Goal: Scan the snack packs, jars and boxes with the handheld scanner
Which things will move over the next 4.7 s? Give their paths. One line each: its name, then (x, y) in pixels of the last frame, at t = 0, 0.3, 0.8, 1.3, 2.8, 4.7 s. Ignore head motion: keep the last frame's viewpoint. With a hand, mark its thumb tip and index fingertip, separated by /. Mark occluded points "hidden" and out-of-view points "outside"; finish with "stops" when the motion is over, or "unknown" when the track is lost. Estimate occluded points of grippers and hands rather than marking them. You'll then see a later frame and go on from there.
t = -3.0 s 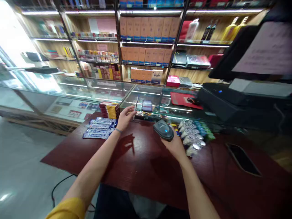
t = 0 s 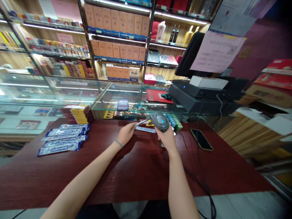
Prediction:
handheld barcode scanner: hidden (149, 124) (133, 136) (133, 134) (131, 134) hidden
long blue and white snack pack: (141, 122) (117, 127) (110, 126) (104, 122) (73, 128) hidden
long blue and white snack pack: (146, 129) (146, 129) (146, 129) (146, 129) (146, 129) (115, 124)
left hand: (136, 127)/(138, 123) (117, 129)/(119, 125) (112, 127)/(113, 124) (105, 121)/(107, 120) (72, 127)/(77, 123) (116, 127)/(118, 127)

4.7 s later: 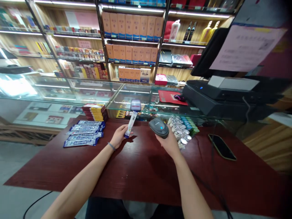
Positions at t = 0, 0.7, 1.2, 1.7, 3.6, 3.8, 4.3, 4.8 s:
handheld barcode scanner: hidden (149, 132) (148, 133) (145, 134) hidden (181, 124) (171, 124) (160, 127)
long blue and white snack pack: (131, 123) (127, 122) (111, 110) (88, 125) hidden hidden hidden hidden
flat red and yellow box: (159, 124) (159, 124) (159, 124) (159, 124) (162, 124) (161, 125) (146, 135) (129, 124)
left hand: (130, 126)/(131, 126) (127, 125)/(128, 125) (113, 120)/(112, 114) (84, 124)/(88, 121) (160, 130)/(162, 125) (159, 131)/(162, 126) (143, 138)/(146, 134) (124, 123)/(126, 126)

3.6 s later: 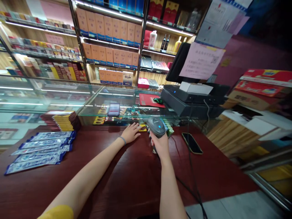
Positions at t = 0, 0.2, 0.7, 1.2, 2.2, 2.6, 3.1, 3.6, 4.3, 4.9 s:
handheld barcode scanner: hidden (156, 127) (147, 128) (137, 132) (121, 143) (122, 142) (124, 142) stops
flat red and yellow box: (141, 128) (141, 129) (124, 141) (104, 132) (97, 129) (94, 127) (75, 114) (58, 112) stops
left hand: (140, 135)/(142, 129) (139, 135)/(141, 130) (121, 146)/(125, 141) (98, 132)/(102, 133) (96, 130)/(100, 129) (89, 129)/(99, 126) (80, 119)/(75, 115) (48, 118)/(57, 111) (51, 120)/(62, 114) (62, 128)/(65, 111)

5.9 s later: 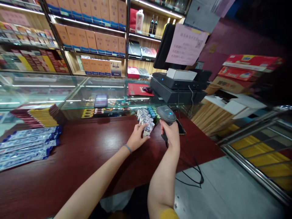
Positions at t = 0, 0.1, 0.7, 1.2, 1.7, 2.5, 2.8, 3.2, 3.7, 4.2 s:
handheld barcode scanner: (167, 114) (167, 114) (160, 112) (119, 125) (106, 139) (109, 134) (110, 134) (110, 133) (112, 133) (113, 132)
small clear jar with silver lid: (147, 131) (147, 132) (126, 124) (80, 124) (79, 126) (76, 126) (76, 125) (75, 126) (69, 118) (71, 119)
left hand: (148, 137)/(147, 125) (148, 137)/(148, 126) (127, 127)/(121, 116) (81, 125)/(82, 121) (82, 127)/(81, 121) (75, 124)/(80, 122) (73, 123)/(81, 120) (74, 123)/(78, 122) (74, 120)/(72, 116) (74, 122)/(69, 117)
right hand: (160, 119)/(162, 124) (160, 119)/(162, 123) (153, 118)/(156, 122) (117, 133)/(121, 127) (109, 146)/(109, 138) (111, 142)/(112, 134) (111, 142)/(113, 134) (111, 141)/(113, 134) (112, 140)/(114, 134) (113, 139)/(114, 133)

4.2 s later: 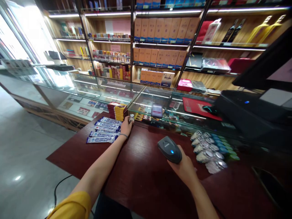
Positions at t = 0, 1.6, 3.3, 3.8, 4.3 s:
handheld barcode scanner: (170, 150) (224, 149) (195, 145) (173, 150) (165, 155)
small clear jar with silver lid: (204, 156) hidden (148, 131) (145, 128) hidden
left hand: (133, 122)/(130, 117) (174, 140)/(171, 129) (147, 132)/(147, 124) (143, 129)/(146, 126) unknown
right hand: (169, 157)/(171, 152) (214, 156)/(216, 155) (187, 151)/(190, 156) (173, 160)/(177, 148) (168, 165)/(169, 157)

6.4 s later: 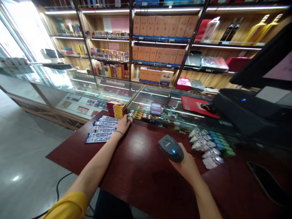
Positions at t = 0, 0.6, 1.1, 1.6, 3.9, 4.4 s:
handheld barcode scanner: (171, 148) (170, 147) (195, 142) (255, 156) (161, 152) (163, 151)
small clear jar with silver lid: (198, 145) (198, 145) (198, 145) (198, 145) (145, 128) (145, 126)
left hand: (131, 121)/(129, 116) (131, 120)/(128, 112) (152, 127)/(151, 120) (197, 153)/(198, 144) (143, 128)/(146, 123) (143, 128)/(145, 123)
right hand: (171, 156)/(172, 149) (170, 156)/(172, 148) (189, 150)/(194, 141) (237, 157)/(239, 158) (164, 161)/(164, 152) (164, 159)/(166, 151)

